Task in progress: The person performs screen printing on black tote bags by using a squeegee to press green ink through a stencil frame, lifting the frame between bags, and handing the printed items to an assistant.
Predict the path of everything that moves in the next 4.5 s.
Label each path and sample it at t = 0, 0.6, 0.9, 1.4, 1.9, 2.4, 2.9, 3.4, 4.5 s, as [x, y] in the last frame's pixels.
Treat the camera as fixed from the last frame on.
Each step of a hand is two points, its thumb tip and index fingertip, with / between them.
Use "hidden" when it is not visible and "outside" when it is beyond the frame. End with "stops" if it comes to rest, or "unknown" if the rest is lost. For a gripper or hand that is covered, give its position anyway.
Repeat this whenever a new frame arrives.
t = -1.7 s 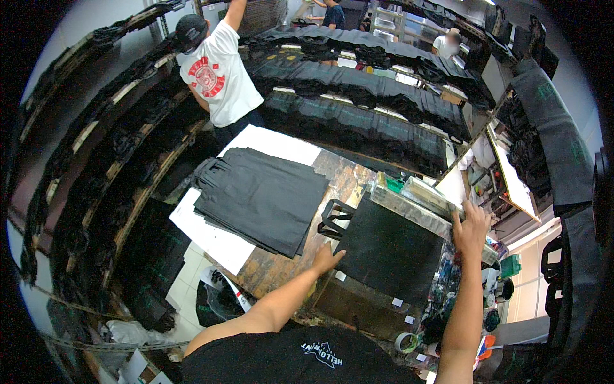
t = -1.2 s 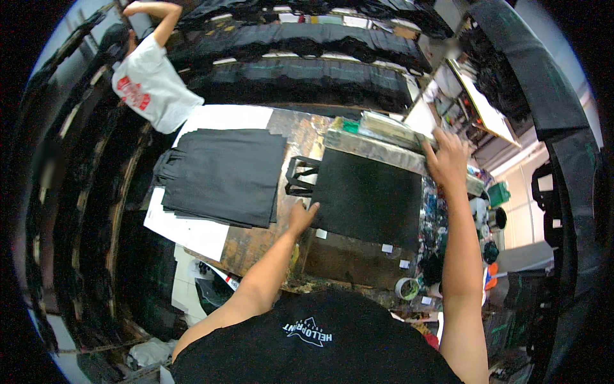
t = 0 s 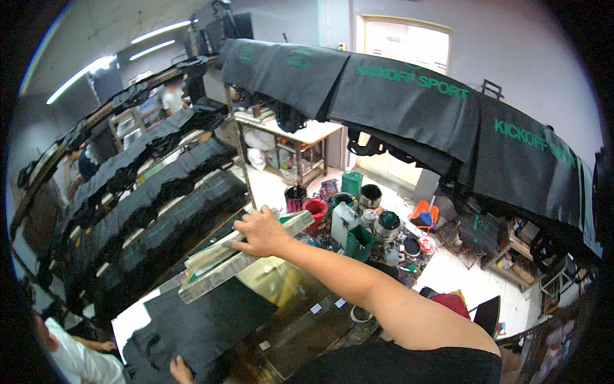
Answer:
wooden screen printing frame with green mesh: [245, 257] [255, 249] [255, 249] [257, 247] [253, 249] [254, 249] [251, 247] [244, 250] [233, 242]
wooden squeegee: [228, 247] [243, 236] [244, 235] [246, 234] [242, 236] [244, 235] [242, 236] [237, 237] [224, 223]
black tote bag: [211, 317] [212, 324] [212, 324] [212, 324] [212, 324] [212, 324] [212, 324] [212, 324] [272, 291]
left hand: [176, 354]/[175, 357] [251, 266]/[219, 235] [247, 268]/[217, 237] [248, 266]/[217, 235] [250, 265]/[218, 235] [250, 265]/[218, 235] [249, 264]/[219, 230] [247, 259]/[217, 221] [335, 314]/[311, 295]
right hand: [233, 246]/[243, 230] [244, 234]/[245, 214] [338, 106]/[358, 77] [368, 103]/[383, 78] [365, 104]/[377, 80] [367, 116]/[366, 103] [362, 127]/[345, 121] [237, 239]/[242, 224] [211, 225]/[232, 212]

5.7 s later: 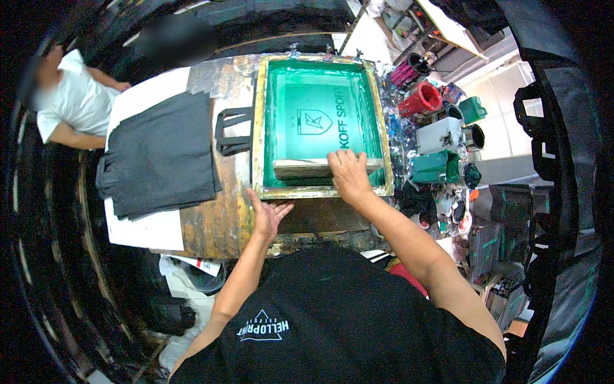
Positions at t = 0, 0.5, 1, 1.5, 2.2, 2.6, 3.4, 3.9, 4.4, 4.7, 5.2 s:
wooden screen printing frame with green mesh: [321, 125] [321, 128] [323, 123] [323, 123] [323, 123] [323, 123] [331, 105] [337, 58] [338, 55] [348, 68] [340, 66]
wooden squeegee: [326, 167] [319, 76] [316, 72] [315, 74] [315, 152] [320, 167] [338, 130] [346, 28] [335, 25] [349, 38] [337, 44]
black tote bag: [235, 132] [235, 132] [235, 132] [235, 132] [235, 132] [235, 132] [235, 132] [316, 127] [209, 127] [184, 105] [184, 105]
left hand: [246, 191]/[269, 189] [244, 195]/[268, 198] [286, 141]/[273, 151] [312, 78]/[290, 71] [312, 161]/[290, 151] [313, 179]/[294, 161] [265, 152]/[233, 127] [263, 161]/[251, 157] [137, 156]/[140, 160] [176, 178]/[156, 177] [180, 178]/[178, 172]
right hand: [337, 174]/[332, 156] [324, 84]/[320, 65] [323, 73]/[316, 64] [335, 80]/[334, 74] [341, 158]/[339, 151] [340, 176]/[340, 161] [351, 141]/[370, 117] [361, 23]/[390, 35] [363, 28]/[384, 20] [373, 44]/[391, 34] [369, 52]/[386, 42]

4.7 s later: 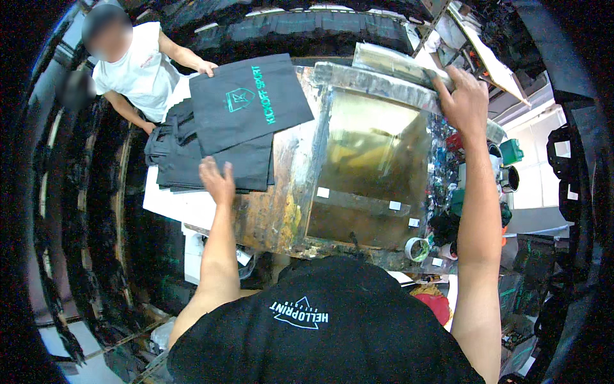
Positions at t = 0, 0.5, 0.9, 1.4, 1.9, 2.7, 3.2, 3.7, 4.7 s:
wooden screen printing frame with green mesh: [408, 94] [401, 91] [406, 89] [409, 94] [403, 78] [372, 141] [372, 147] [367, 151] [367, 151]
wooden squeegee: [413, 67] [403, 71] [406, 66] [417, 70] [409, 54] [370, 180] [369, 122] [370, 92] [365, 136]
black tote bag: [235, 163] [207, 146] [295, 149] [378, 147] [374, 146] [295, 131] stops
left hand: [228, 166]/[208, 161] [233, 167]/[231, 162] [336, 198]/[327, 172] [390, 219]/[395, 183] [402, 211]/[399, 173] [297, 185]/[315, 191] [295, 191]/[311, 200] [300, 191]/[310, 221] [359, 140]/[343, 130]
right hand: [432, 75]/[447, 68] [428, 82]/[442, 75] [426, 75]/[443, 69] [425, 66]/[444, 81] [434, 62]/[449, 61] [389, 195]/[393, 173] [389, 133]/[387, 114] [388, 102]/[384, 84] [386, 142]/[382, 133]

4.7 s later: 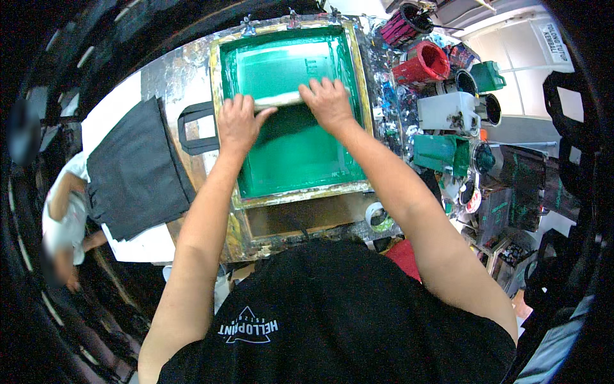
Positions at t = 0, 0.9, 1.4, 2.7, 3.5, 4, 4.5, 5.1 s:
wooden screen printing frame with green mesh: [293, 113] [295, 107] [296, 104] [283, 34] [288, 58] [297, 57] [301, 116] [296, 110]
wooden squeegee: [280, 101] [300, 180] [281, 91] outside [270, 11] [258, 9] [280, 77] [293, 168]
black tote bag: [137, 168] [137, 168] [137, 168] [137, 168] [202, 139] [290, 109] [195, 122] [195, 122]
left hand: [273, 110]/[249, 106] [258, 196]/[229, 174] [217, 155]/[164, 141] [179, 190]/[162, 183] [260, 183]/[247, 155] [348, 193]/[346, 149] [183, 209]/[218, 133] [219, 198]/[247, 184]
right hand: [311, 98]/[303, 88] [326, 184]/[315, 172] [309, 100]/[339, 67] outside [311, 7]/outside outside [315, 88]/[338, 43] [325, 167]/[316, 147]

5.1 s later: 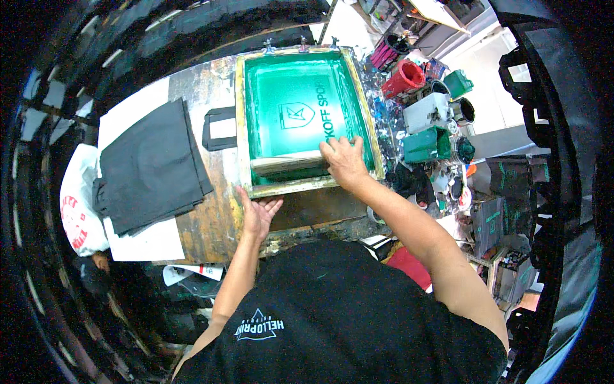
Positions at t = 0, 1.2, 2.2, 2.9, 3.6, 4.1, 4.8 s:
wooden screen printing frame with green mesh: [305, 117] [305, 117] [305, 117] [307, 123] [310, 53] [304, 40] [322, 56]
wooden squeegee: [302, 164] [286, 59] [302, 162] [303, 170] [310, 19] [299, 3] [312, 25]
black tote bag: [220, 129] [220, 129] [220, 129] [220, 129] [307, 122] [223, 122] [77, 148]
left hand: [235, 189]/[258, 186] [280, 64]/[262, 57] [292, 173]/[273, 154] [260, 194]/[236, 176] [256, 167]/[235, 164] [153, 166]/[161, 171] [192, 195]/[180, 186]
right hand: [330, 165]/[323, 144] [308, 60]/[302, 52] [325, 164]/[319, 153] [326, 175]/[317, 161] [317, 11]/[349, 12] [334, 2]/outside [341, 31]/[356, 11]

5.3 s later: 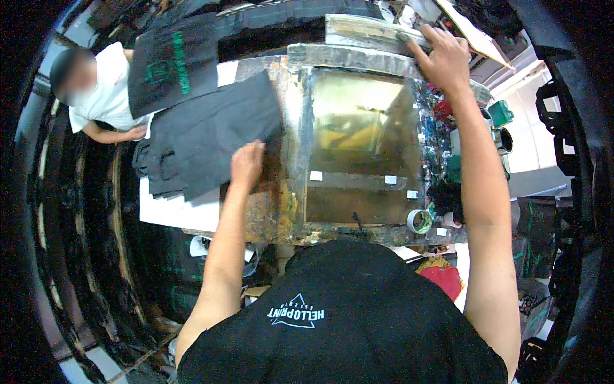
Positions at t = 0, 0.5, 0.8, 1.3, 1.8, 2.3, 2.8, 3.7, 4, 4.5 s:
wooden screen printing frame with green mesh: [389, 63] [394, 61] [393, 48] [382, 91] [365, 122] stops
wooden squeegee: [386, 36] [393, 35] [385, 22] [383, 59] [361, 158] [355, 106] [351, 71] [358, 128] [361, 169] [359, 174]
black tote bag: [221, 134] [345, 129] [353, 130] [285, 115] stops
left hand: [264, 149]/[262, 146] [384, 190]/[383, 154] [396, 199]/[395, 163] [282, 126]/[312, 99] [283, 168]/[305, 172] [280, 176]/[298, 185] [311, 177]/[317, 199] [352, 136]/[335, 127] [353, 174]/[338, 166] [312, 190]/[296, 168]
right hand: [409, 43]/[422, 31] [400, 27]/[420, 37] [399, 7]/[415, 23] [404, 75]/[417, 58] [384, 166]/[380, 144] [379, 114]/[374, 97] [374, 73]/[366, 60] [377, 134]/[373, 125] [379, 174]/[375, 165] [376, 184]/[371, 170]

